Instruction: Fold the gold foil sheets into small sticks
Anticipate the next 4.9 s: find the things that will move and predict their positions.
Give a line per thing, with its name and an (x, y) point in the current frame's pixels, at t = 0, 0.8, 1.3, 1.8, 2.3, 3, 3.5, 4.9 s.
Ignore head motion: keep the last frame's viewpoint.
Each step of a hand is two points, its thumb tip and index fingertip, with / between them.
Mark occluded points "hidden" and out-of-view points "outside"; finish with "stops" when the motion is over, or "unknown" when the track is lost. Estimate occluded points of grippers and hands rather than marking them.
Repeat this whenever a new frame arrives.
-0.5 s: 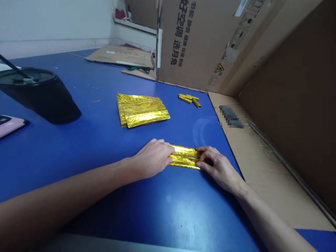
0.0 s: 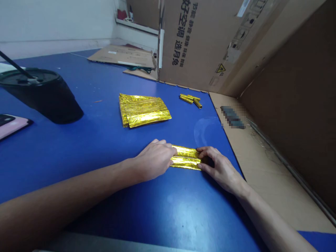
left hand: (171, 161)/(174, 158) (172, 161)/(173, 160) (174, 159)/(172, 161) (171, 159)/(171, 160) (174, 169)/(174, 165) (170, 218)/(183, 177) (170, 221)/(184, 178) (174, 239)/(185, 186)
right hand: (201, 163)/(200, 160) (202, 161)/(200, 164) (202, 159)/(200, 164) (202, 160)/(197, 162) (201, 156)/(193, 151) (199, 151)/(191, 147) (199, 150)/(193, 144) (190, 175)/(184, 159)

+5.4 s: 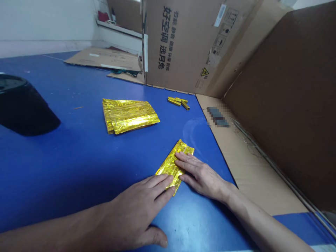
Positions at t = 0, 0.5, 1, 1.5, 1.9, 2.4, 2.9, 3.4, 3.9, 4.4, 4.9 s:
left hand: (167, 251)/(176, 191) (167, 247)/(177, 190) (167, 245)/(180, 188) (165, 247)/(179, 191) (166, 248)/(180, 192) (168, 245)/(178, 192) (166, 246)/(178, 192) (166, 233)/(174, 189) (164, 225)/(172, 185) (165, 225)/(173, 180) (165, 225)/(173, 180)
right hand: (181, 177)/(174, 163) (181, 178)/(174, 163) (181, 178)/(173, 162) (182, 177)/(174, 163) (182, 177)/(174, 161) (183, 182)/(176, 161) (185, 201)/(175, 174) (193, 172)/(188, 153) (193, 172)/(187, 152) (187, 189)/(184, 155) (186, 184)/(181, 155)

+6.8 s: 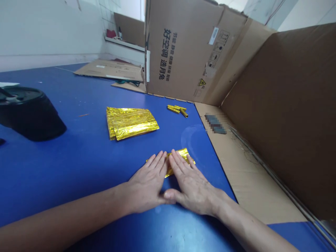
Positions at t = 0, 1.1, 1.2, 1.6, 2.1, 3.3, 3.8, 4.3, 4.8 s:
folded gold foil sheet: (171, 163) (169, 169) (169, 168) (169, 168) (169, 169) hidden (169, 169) stops
left hand: (176, 199)/(170, 160) (158, 248)/(171, 184) outside/(173, 183) outside/(171, 185) unknown
right hand: (164, 195)/(169, 156) (177, 179)/(174, 150) (176, 179)/(174, 149) (167, 197)/(167, 159) (168, 202)/(167, 160) unknown

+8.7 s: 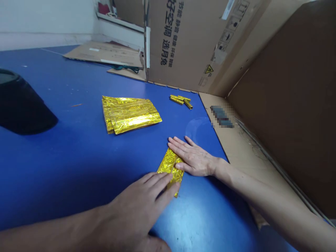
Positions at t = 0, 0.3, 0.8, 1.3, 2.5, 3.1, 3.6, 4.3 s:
folded gold foil sheet: (172, 167) (173, 167) (174, 164) (173, 164) (172, 159) stops
right hand: (176, 167)/(169, 145) (177, 167)/(169, 145) (185, 162)/(184, 135) (177, 165)/(173, 143) (165, 168)/(168, 139) (167, 142)/(169, 127) (167, 142)/(170, 127) (189, 192)/(174, 182)

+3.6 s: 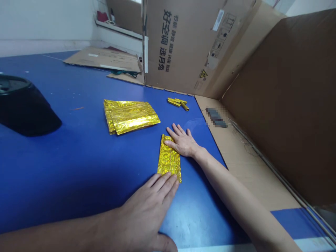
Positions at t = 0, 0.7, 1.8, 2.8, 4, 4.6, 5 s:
left hand: outside/(180, 183) (181, 251)/(181, 185) (188, 233)/(183, 179) (184, 239)/(183, 180) (170, 223)/(176, 182) (169, 229)/(179, 182) (171, 229)/(178, 184)
right hand: (165, 141)/(167, 128) (185, 184)/(172, 176) (180, 155)/(175, 145) (168, 152)/(163, 141) (166, 154)/(161, 142) (169, 164)/(167, 140) (182, 184)/(178, 145)

